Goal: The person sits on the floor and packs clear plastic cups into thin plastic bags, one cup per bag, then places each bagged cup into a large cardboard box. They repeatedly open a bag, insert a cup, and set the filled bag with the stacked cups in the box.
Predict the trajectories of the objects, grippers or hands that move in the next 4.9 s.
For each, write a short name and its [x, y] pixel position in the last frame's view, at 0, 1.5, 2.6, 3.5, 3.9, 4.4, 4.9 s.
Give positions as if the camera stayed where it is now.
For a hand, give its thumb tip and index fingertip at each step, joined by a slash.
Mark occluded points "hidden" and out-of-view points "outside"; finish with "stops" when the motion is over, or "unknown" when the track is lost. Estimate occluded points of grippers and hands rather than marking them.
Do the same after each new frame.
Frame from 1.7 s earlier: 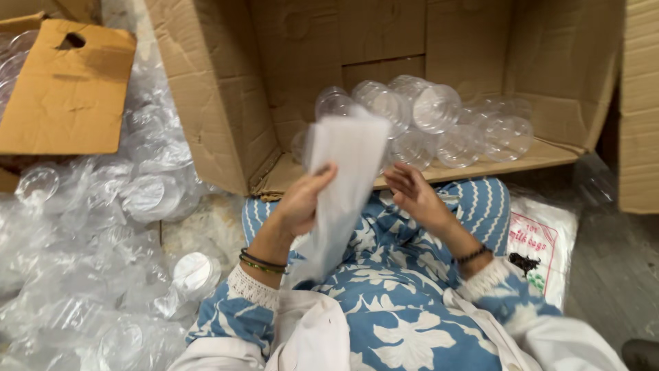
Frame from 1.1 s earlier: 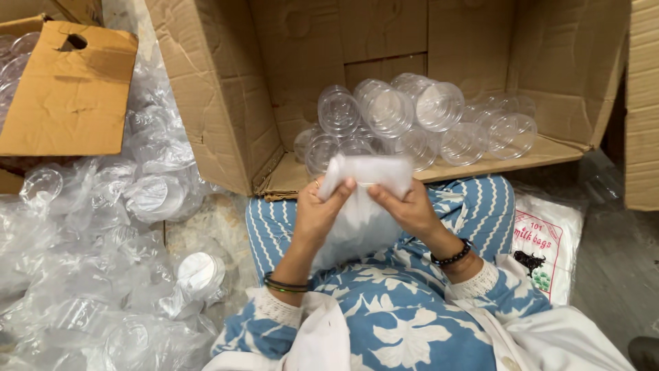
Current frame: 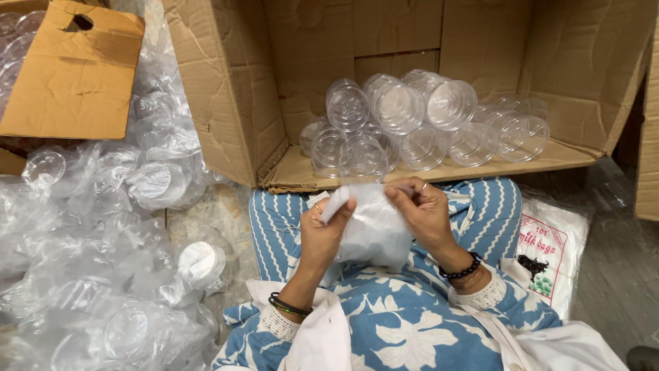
bundle of thin plastic bags: [367, 222] [348, 234] [335, 237] [289, 226] [259, 252] [76, 300] [316, 207]
thin clear plastic bag: hidden hidden [320, 164] [288, 243] [293, 259] hidden hidden
clear plastic cup: [364, 163] [364, 163] [358, 173] [333, 211] [298, 264] hidden hidden
clear plastic cup: [398, 108] [398, 108] [398, 108] [398, 108] [398, 108] [386, 101] [368, 151]
left hand: [351, 205]/[352, 212] [349, 203]/[350, 203] [332, 171]/[330, 164] [283, 204]/[296, 192] [252, 235]/[250, 203] [54, 280]/[57, 267] [325, 184]/[326, 176]
right hand: [389, 192]/[387, 190] [379, 197]/[377, 200] [383, 155]/[381, 163] [366, 193]/[363, 193] [340, 216]/[328, 214] [372, 120]/[395, 77] [361, 176]/[356, 144]

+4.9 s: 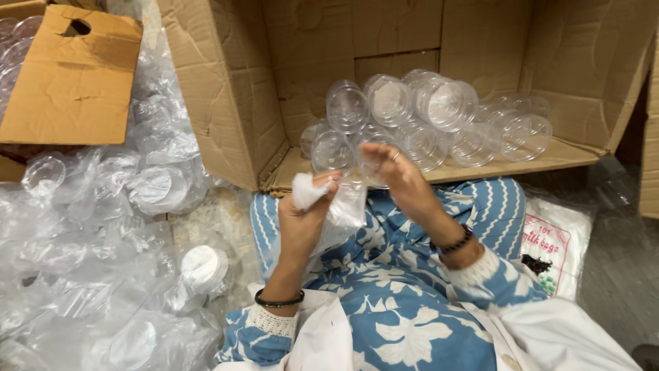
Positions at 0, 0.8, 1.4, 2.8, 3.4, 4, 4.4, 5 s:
bundle of thin plastic bags: [327, 211] [357, 239] [355, 226] [102, 301] [326, 203] [352, 217] [355, 224] [303, 237]
thin clear plastic bag: hidden [371, 231] [390, 207] hidden hidden hidden hidden hidden
clear plastic cup: [377, 155] [384, 158] [384, 170] hidden hidden hidden hidden hidden
clear plastic cup: [452, 105] [452, 105] [452, 105] [439, 103] [375, 156] stops
left hand: [336, 188]/[336, 180] [359, 201]/[368, 202] [355, 153]/[355, 161] [88, 280]/[84, 285] [349, 179]/[345, 181] [364, 188]/[365, 199] [363, 198]/[366, 201] [317, 208]/[326, 208]
right hand: [372, 180]/[364, 148] [389, 185]/[384, 195] [402, 143]/[404, 152] [415, 122]/[453, 80] [365, 202]/[362, 174] [383, 185]/[378, 186] [388, 183]/[386, 190] [424, 198]/[421, 183]

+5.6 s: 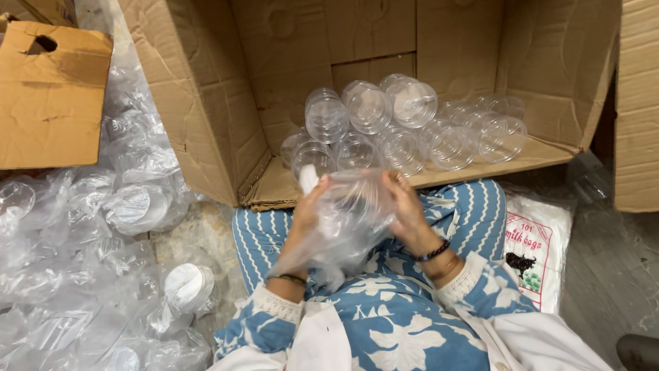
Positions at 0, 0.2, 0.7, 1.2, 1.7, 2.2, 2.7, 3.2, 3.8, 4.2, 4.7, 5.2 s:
bundle of thin plastic bags: [319, 227] [295, 254] [92, 342] [226, 268] [299, 222] [320, 237] [326, 234] [315, 253] [325, 233] [271, 233] [88, 318] [247, 243]
thin clear plastic bag: [338, 225] [300, 280] hidden hidden hidden hidden hidden hidden hidden hidden hidden hidden
thin clear plastic bag: hidden hidden hidden hidden hidden hidden hidden [351, 245] [343, 207] [291, 237] hidden hidden
clear plastic cup: [355, 204] [321, 254] hidden hidden hidden hidden hidden hidden hidden hidden hidden hidden
clear plastic cup: [326, 117] [326, 117] [326, 114] [322, 107] [353, 163] [356, 168] [356, 168] [356, 168] [351, 161] [309, 230] hidden hidden
clear plastic cup: [452, 147] [452, 147] [452, 147] [452, 147] [452, 147] [452, 147] [452, 147] [452, 147] [452, 147] [452, 147] [442, 139] [392, 158]
left hand: [328, 184]/[338, 191] [306, 226]/[312, 218] [95, 314]/[98, 316] [206, 241]/[211, 237] [335, 180]/[331, 186] [339, 193]/[338, 198] [345, 199]/[348, 209] [316, 217]/[324, 218] [321, 165]/[326, 175] [287, 236]/[297, 240] [94, 283]/[85, 291] [248, 218]/[247, 216]
right hand: [386, 178]/[380, 176] [337, 207]/[329, 204] [322, 127]/[318, 81] [323, 121]/[333, 90] [361, 174]/[360, 155] [361, 190]/[357, 191] [370, 190]/[368, 199] [384, 197]/[384, 201] [372, 161]/[376, 172] [336, 196]/[334, 195] [428, 164]/[442, 119] [374, 190]/[380, 140]

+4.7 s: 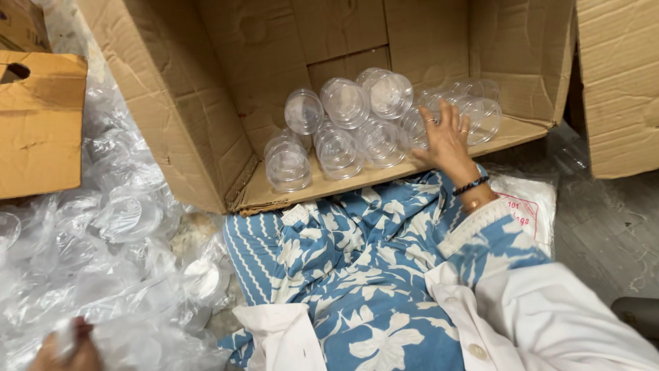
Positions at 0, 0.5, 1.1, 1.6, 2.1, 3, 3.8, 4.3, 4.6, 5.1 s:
bundle of thin plastic bags: [88, 345] [240, 251] [314, 216] [327, 234] [334, 223] [128, 341] [233, 211] [248, 211] [253, 210] [257, 215]
thin clear plastic bag: hidden hidden hidden [344, 227] [353, 180] [178, 330] hidden hidden hidden hidden
clear plastic cup: [424, 128] [375, 151] [363, 158] [363, 158] [361, 167] [178, 329] hidden hidden hidden hidden
clear plastic cup: [347, 104] [347, 104] [347, 104] [347, 104] [347, 104] [347, 104] [344, 103] [344, 155] [324, 179] [324, 179]
left hand: [90, 309]/[82, 318] [238, 226]/[238, 224] [322, 187]/[316, 184] [322, 203]/[329, 200] [321, 151]/[323, 156] [93, 329]/[106, 333] [253, 147]/[254, 145] [289, 158]/[290, 160] stops
right hand: [414, 154]/[422, 108] [363, 185]/[363, 135] [338, 181]/[337, 180] [349, 181]/[351, 191] [381, 138]/[387, 147] [303, 204]/[298, 196] [349, 130]/[343, 87] [358, 163]/[358, 131] [329, 177]/[325, 140] [312, 145]/[295, 109]

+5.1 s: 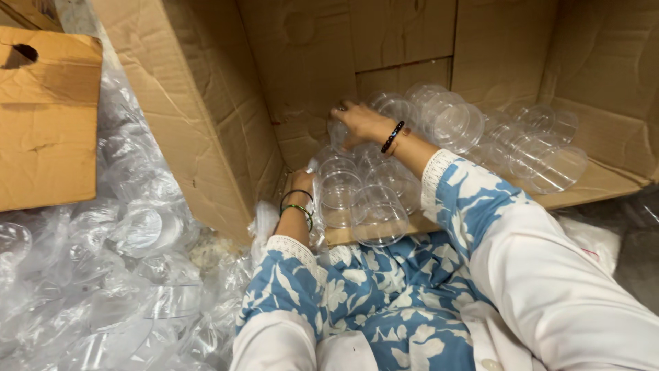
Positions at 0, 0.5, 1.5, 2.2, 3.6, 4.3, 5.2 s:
bundle of thin plastic bags: [278, 222] [273, 213] [268, 215] [262, 217] [251, 214] [245, 224] [339, 300]
clear plastic cup: [348, 129] [409, 193] [416, 205] hidden hidden hidden hidden
clear plastic cup: [457, 126] [457, 126] [490, 150] [449, 204] [449, 204] hidden hidden
clear plastic cup: hidden hidden [454, 120] [443, 115] [501, 185] [506, 194] [506, 194]
clear plastic cup: hidden hidden hidden hidden [554, 129] [534, 121] [527, 120]
left hand: [320, 166]/[319, 162] [317, 164]/[321, 160] [315, 167]/[317, 165] [314, 169]/[317, 166] [307, 170]/[312, 164] [305, 173]/[309, 167] [375, 267]/[386, 247]
right hand: [346, 154]/[329, 111] [425, 213]/[415, 168] [492, 169]/[499, 122] [429, 139]/[456, 92] [478, 197]/[518, 163] [513, 130]/[549, 111] [543, 140]/[523, 107]

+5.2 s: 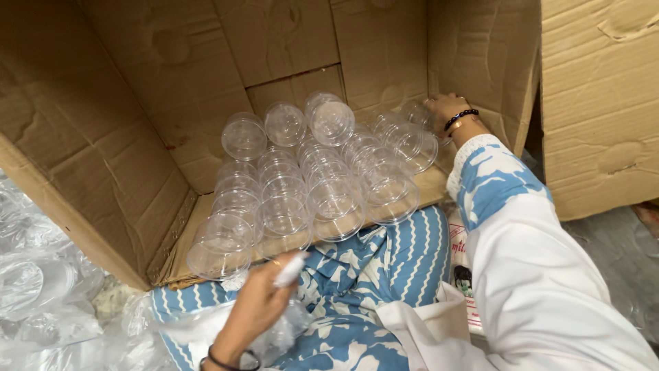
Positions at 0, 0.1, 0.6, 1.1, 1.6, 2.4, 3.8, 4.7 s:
bundle of thin plastic bags: [252, 325] [259, 322] [254, 322] [255, 316] [256, 323] [215, 299] [179, 164] [212, 162]
clear plastic cup: [427, 116] [425, 114] [420, 116] [455, 122] hidden hidden hidden hidden
clear plastic cup: [332, 123] [332, 123] [332, 123] [332, 123] [329, 113] [299, 269] [314, 279] [314, 279]
clear plastic cup: [244, 137] [244, 137] [244, 137] [244, 137] [244, 137] [244, 137] [253, 132] [279, 122]
clear plastic cup: hidden hidden hidden hidden hidden [327, 110] [327, 110] [331, 123]
left hand: [290, 283]/[299, 261] [298, 285]/[311, 259] [298, 280]/[307, 263] [291, 257]/[302, 247] [287, 264]/[296, 256] [213, 245]/[215, 242] [264, 139]/[248, 116] [265, 114]/[261, 122]
right hand: [447, 133]/[427, 103] [442, 128]/[433, 106] [428, 129]/[413, 107] [461, 150]/[461, 98] [325, 133]/[335, 86] [308, 298]/[299, 228] [300, 146]/[279, 105] [338, 130]/[346, 101]

